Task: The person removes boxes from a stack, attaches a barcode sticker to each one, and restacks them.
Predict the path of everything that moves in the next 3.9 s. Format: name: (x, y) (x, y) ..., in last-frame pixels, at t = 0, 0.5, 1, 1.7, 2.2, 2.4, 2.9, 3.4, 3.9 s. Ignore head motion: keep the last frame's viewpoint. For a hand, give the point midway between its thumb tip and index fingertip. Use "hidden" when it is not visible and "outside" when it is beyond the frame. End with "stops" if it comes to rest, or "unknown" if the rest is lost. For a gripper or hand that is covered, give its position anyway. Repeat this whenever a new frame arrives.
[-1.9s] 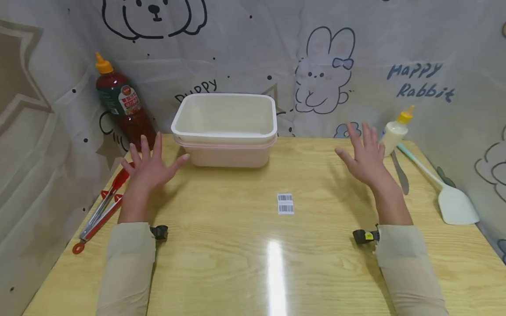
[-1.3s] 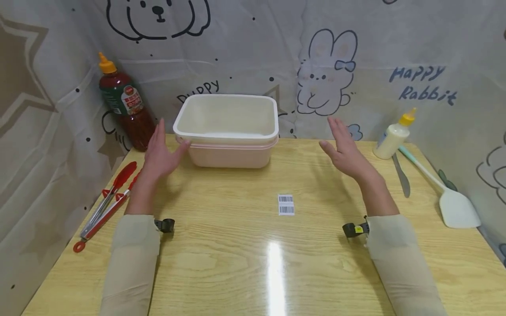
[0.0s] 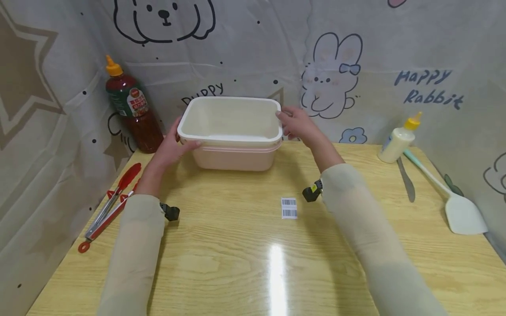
white plastic box: (230, 122) (231, 122) (231, 122) (229, 119) (230, 116) (230, 116) (229, 110) (232, 97) (257, 79)
right hand: (278, 111) (275, 115) (276, 112) (275, 107) (277, 98) (278, 97) (280, 88) (288, 71) (312, 56)

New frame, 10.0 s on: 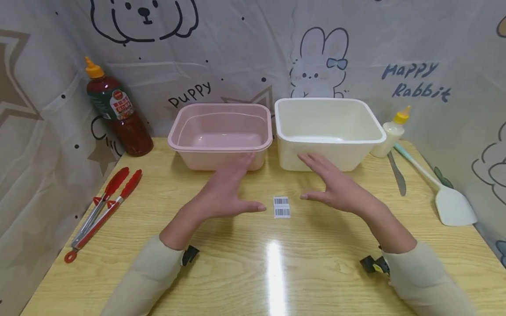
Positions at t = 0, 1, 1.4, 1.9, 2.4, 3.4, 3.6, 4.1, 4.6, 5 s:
barcode sticker: (281, 212) (281, 212) (279, 210) (278, 195) (271, 182) stops
sticker backing sheet with barcode label: (281, 204) (281, 204) (279, 203) (280, 192) (274, 179) (268, 184) (268, 186) stops
left hand: (260, 178) (265, 193) (262, 203) (263, 195) (266, 179) (262, 176) (262, 177) (261, 178) stops
right hand: (299, 173) (280, 205) (280, 204) (278, 194) (272, 184) (272, 175) stops

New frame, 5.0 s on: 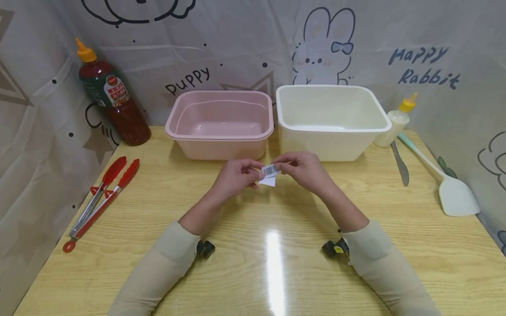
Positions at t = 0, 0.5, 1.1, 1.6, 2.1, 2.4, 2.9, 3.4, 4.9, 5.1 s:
barcode sticker: (270, 170) (273, 164) (274, 160) (267, 162) (260, 160) (255, 158) (255, 155) (255, 152) (235, 150) (235, 150)
sticker backing sheet with barcode label: (268, 180) (267, 183) (261, 198) stops
left hand: (263, 172) (262, 177) (260, 190) (256, 165) (252, 160) (248, 159) (248, 156) (249, 155) (230, 151) (230, 152)
right hand: (273, 165) (277, 159) (277, 158) (272, 160) (263, 157) (260, 155) (260, 157) (259, 154) (241, 153) (242, 153)

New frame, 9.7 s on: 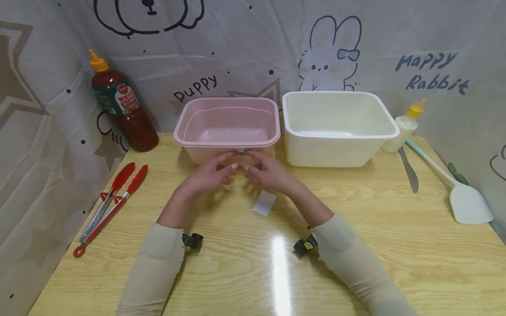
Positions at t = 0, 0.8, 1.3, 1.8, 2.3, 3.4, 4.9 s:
sticker backing sheet with barcode label: (265, 203) (265, 203) (265, 203) (265, 203) (265, 203) (264, 204) (277, 186)
left hand: (238, 159) (236, 158) (237, 159) (239, 161) (249, 168) (258, 175) (276, 177)
right hand: (244, 160) (247, 161) (247, 161) (258, 166) (268, 174) (268, 192) (280, 177)

